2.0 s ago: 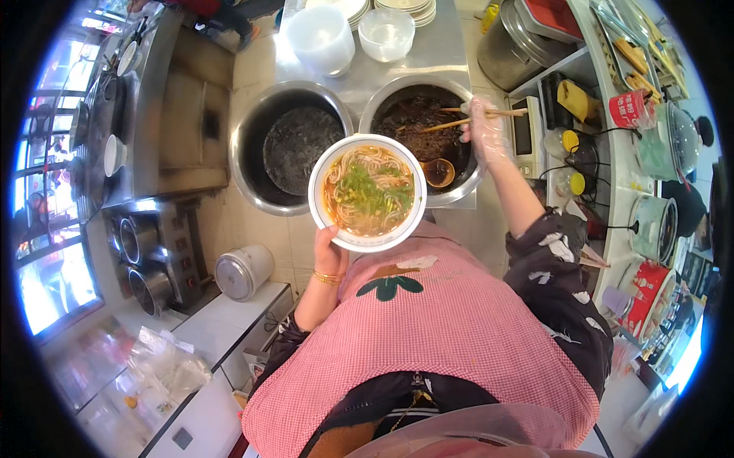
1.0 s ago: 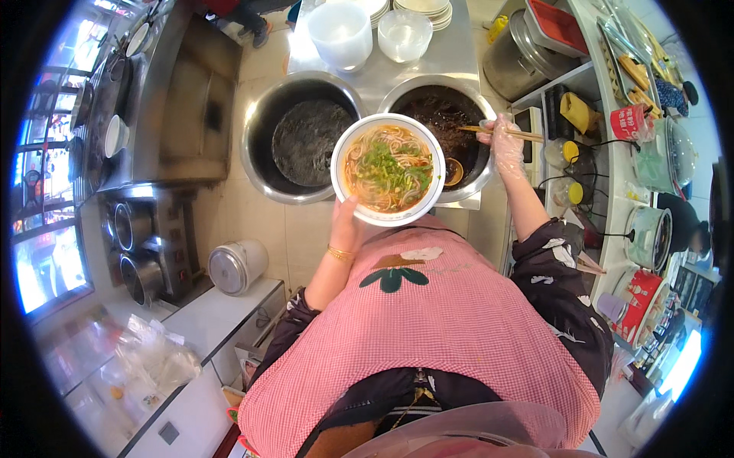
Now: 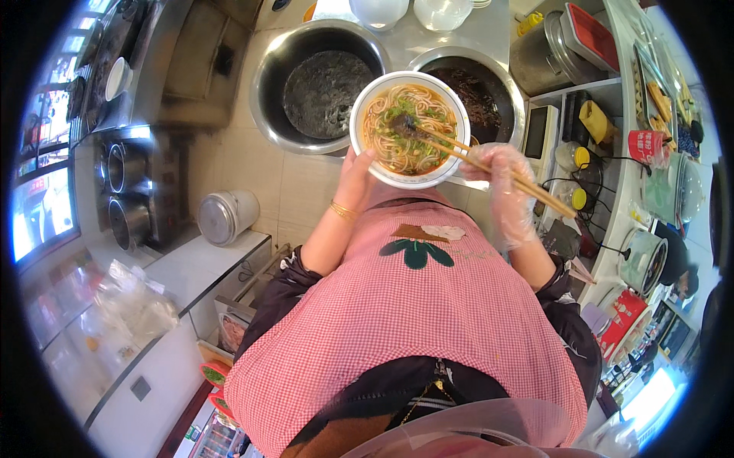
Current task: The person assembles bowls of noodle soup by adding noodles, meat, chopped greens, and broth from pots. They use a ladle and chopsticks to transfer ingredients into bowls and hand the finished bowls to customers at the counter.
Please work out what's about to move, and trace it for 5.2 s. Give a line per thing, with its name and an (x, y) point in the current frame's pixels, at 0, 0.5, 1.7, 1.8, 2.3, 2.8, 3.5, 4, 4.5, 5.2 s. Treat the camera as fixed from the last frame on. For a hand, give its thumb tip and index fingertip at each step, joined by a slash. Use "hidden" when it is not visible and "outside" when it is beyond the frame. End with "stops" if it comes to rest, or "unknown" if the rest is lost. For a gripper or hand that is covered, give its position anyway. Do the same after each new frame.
white bowl of red noodle soup: (409, 131) (414, 129) (439, 129) (438, 129) (436, 129) (433, 130) (432, 131) (416, 132) (415, 134) (388, 326)
pair of long wooden chopsticks: (493, 169) (552, 163) (525, 132) (516, 124) (519, 123) (522, 139) (543, 154) (504, 173) (513, 202) (461, 57)
clump of dark braised meat: (405, 124) (411, 132) (404, 132) (404, 132) (404, 133) (405, 133) (407, 136) (406, 134) (406, 133) (357, 185)
clump of dark braised meat: hidden hidden hidden hidden (461, 95) (471, 109) (485, 105) (430, 111) (427, 125) hidden
right hand: (503, 154)/(488, 162) (568, 147)/(551, 157) (534, 116)/(521, 123) (521, 110)/(512, 115) (536, 112)/(519, 117) (533, 123)/(516, 127) (565, 143)/(545, 145) (528, 162)/(508, 167) (520, 211)/(512, 200) (481, 25)/(469, 27)

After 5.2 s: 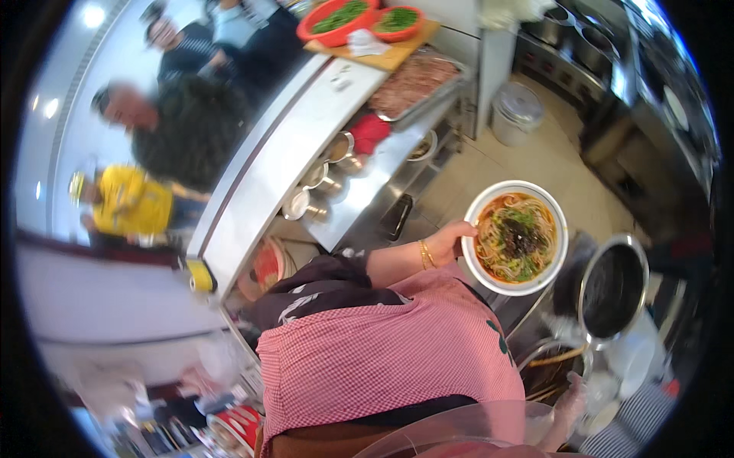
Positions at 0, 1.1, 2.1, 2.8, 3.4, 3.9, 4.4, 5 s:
white bowl of red noodle soup: (515, 237) (252, 164) (186, 162) (186, 162) (186, 162) (186, 162) hidden hidden
white bowl of plain rice noodles: (674, 111) (674, 111) (622, 75) outside (274, 8) (276, 8) (246, 1) (203, 50)
handful of chopped cilantro: hidden hidden hidden hidden hidden (317, 35) (310, 11) (290, 93)
left hand: (473, 229)/(485, 224) (269, 175)/(272, 171) (488, 102)/(484, 100) (395, 62)/(384, 67) (316, 82)/(313, 92) (308, 75)/(307, 86) (300, 77)/(297, 80) (298, 117)/(298, 122)
right hand: (573, 381)/(574, 372) (573, 145)/(571, 147) (628, 90)/(629, 90) (433, 46)/(430, 48) (322, 28)/(316, 27) (324, 34)/(316, 33) (312, 13)/(308, 12) (297, 75)/(287, 82)

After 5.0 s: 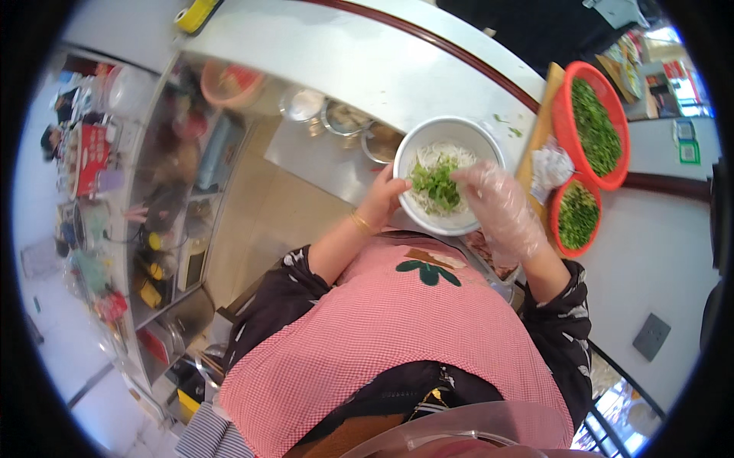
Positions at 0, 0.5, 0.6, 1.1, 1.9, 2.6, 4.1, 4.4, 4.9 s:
white bowl of plain rice noodles: (448, 175) (308, 210) (305, 210) (307, 203) (306, 177) (287, 175) (538, 287) (544, 282) (523, 298)
small white paper receipt: (490, 132) (490, 132) (490, 132) (490, 132) (490, 132) (490, 132) (510, 142) (543, 160) (542, 152)
handful of chopped cilantro: (436, 183) (321, 221) (317, 222) (321, 216) (317, 190) (305, 189) (479, 282) (483, 280) (473, 289)
small metal seasoning spoon: hidden hidden hidden (401, 158) (370, 144) hidden hidden hidden hidden
small metal seasoning spoon: hidden (307, 100) (307, 100) (307, 100) (307, 100) (322, 103) hidden hidden hidden
left hand: (406, 182)/(410, 162) (291, 239)/(295, 215) (288, 239)/(292, 216) (290, 231)/(298, 211) (291, 208)/(291, 191) (279, 211)/(281, 194) (515, 150)/(518, 110) (544, 169)/(556, 138) (542, 162)/(551, 145)
right hand: (470, 192)/(459, 171) (373, 134)/(382, 134) (370, 131)/(380, 130) (418, 175)/(418, 167) (385, 157)/(382, 147) (356, 118)/(353, 111) (495, 325)/(489, 302) (497, 323)/(489, 300) (474, 333)/(471, 311)

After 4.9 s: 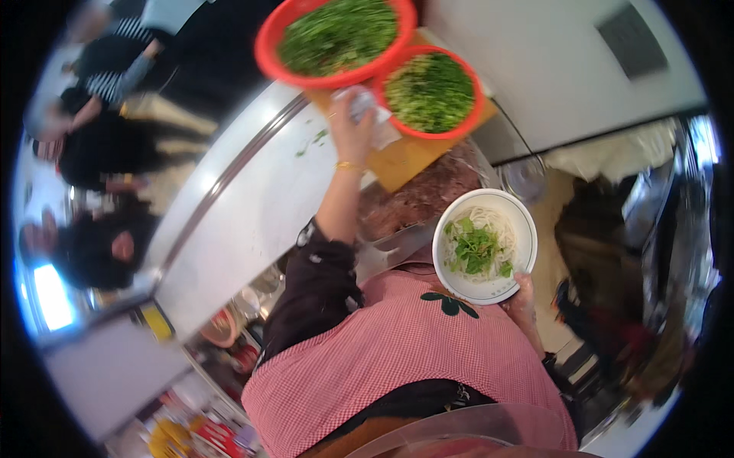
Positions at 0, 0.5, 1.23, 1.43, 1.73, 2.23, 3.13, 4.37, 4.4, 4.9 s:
white bowl of plain rice noodles: (484, 246) (544, 241) (618, 195) (624, 194) (628, 191) (641, 200) (645, 208) (672, 202) (673, 203) (681, 222)
metal mesh strainer basket with handle: hidden hidden (667, 210) (667, 213) (665, 214) (660, 222) (665, 216) (681, 226) (684, 227) (698, 228)
handful of chopped cilantro: (475, 246) (540, 237) (616, 192) (623, 190) (626, 188) (640, 196) (644, 204) (670, 198) (671, 199) (679, 220)
left hand: (370, 109)/(353, 90) (526, 220)/(526, 210) (612, 187)/(609, 182) (621, 185)/(617, 178) (624, 182)/(621, 178) (641, 193)/(635, 186) (645, 198)/(640, 191) (670, 197)/(666, 190) (671, 198)/(667, 191) (679, 216)/(674, 212)
right hand: (516, 272)/(498, 256) (549, 270)/(536, 257) (659, 212)/(657, 210) (660, 206)/(657, 204) (654, 211)/(653, 208) (667, 243)/(665, 243) (663, 236)/(662, 234) (678, 252)/(675, 250) (680, 254)/(677, 251) (686, 265)/(682, 264)

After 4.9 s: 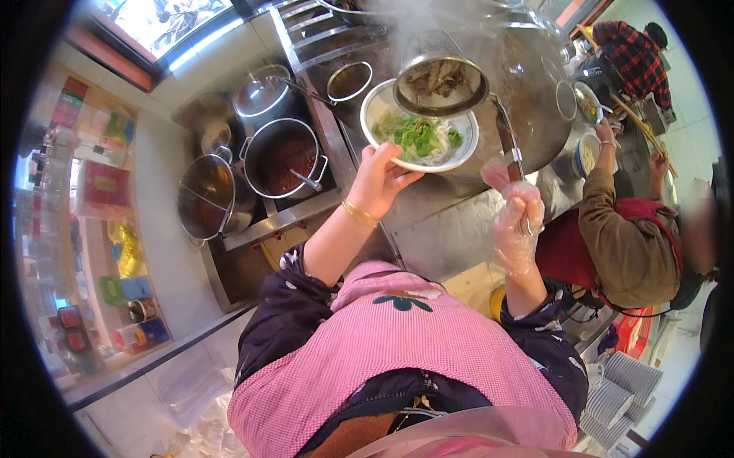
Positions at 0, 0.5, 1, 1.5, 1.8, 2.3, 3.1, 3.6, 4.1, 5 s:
white bowl of plain rice noodles: (419, 124) (428, 124) (433, 127) (434, 131) (425, 132) (409, 137) (405, 143) (358, 193) (349, 217) (326, 250)
metal mesh strainer basket with handle: (440, 84) (445, 89) (454, 84) (457, 63) (455, 51) (431, 62) (432, 67) (392, 109) (388, 102) (388, 102)
long steel ladle: (305, 180) (305, 180) (305, 180) (305, 180) (305, 180) (305, 180) (305, 180) (305, 180) (305, 180) (336, 166)
handful of chopped cilantro: (412, 135) (415, 136) (413, 137) (418, 142) (406, 146) hidden hidden (335, 197) (326, 222) (312, 265)
left hand: (396, 146)/(392, 144) (405, 147)/(399, 142) (408, 150)/(403, 141) (405, 156)/(408, 137) (395, 159)/(399, 140) (381, 166)/(384, 145) (376, 170)/(384, 149) (327, 231)/(333, 203) (323, 255)/(326, 226) (315, 293)/(307, 266)
right hand: (516, 187)/(509, 188) (513, 190)/(506, 190) (519, 182)/(512, 185) (538, 163)/(525, 165) (551, 147)/(538, 152) (534, 143)/(521, 147) (549, 134)/(530, 141) (409, 98)/(418, 81) (327, 109)/(340, 106) (355, 177)/(369, 170)

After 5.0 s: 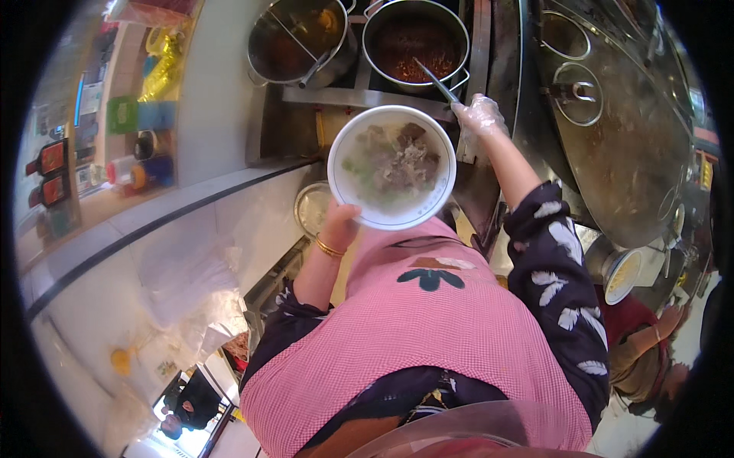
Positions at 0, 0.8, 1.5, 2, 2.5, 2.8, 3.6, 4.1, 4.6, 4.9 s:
white bowl of plain rice noodles: (391, 167) (368, 150) (375, 137) (436, 144) (542, 204) (566, 200) (561, 162) (561, 153) (569, 155) (576, 159)
long steel ladle: (437, 84) (459, 71) (480, 84) (653, 232) (618, 268) (617, 250) (621, 237) (591, 207) (631, 232) (628, 255)
handful of chopped cilantro: (367, 174) (350, 161) (353, 147) (409, 142) (526, 183) (548, 186) (542, 150) (546, 135) (550, 140) (557, 150)
left hand: (356, 207)/(359, 171) (327, 184)/(335, 153) (326, 165)/(345, 138) (375, 155)/(404, 128) (494, 204)/(517, 163) (528, 204)/(542, 161) (527, 167)/(537, 144) (531, 151)/(533, 137) (543, 151)/(540, 135) (554, 151)/(550, 143)
right hand: (455, 109)/(469, 110) (473, 106)/(477, 96) (495, 157)/(485, 154) (600, 305)/(604, 268) (586, 312)/(590, 297) (591, 286)/(593, 278) (598, 273)/(601, 269) (590, 247)/(587, 250) (618, 289)/(618, 273) (606, 337)/(606, 314)

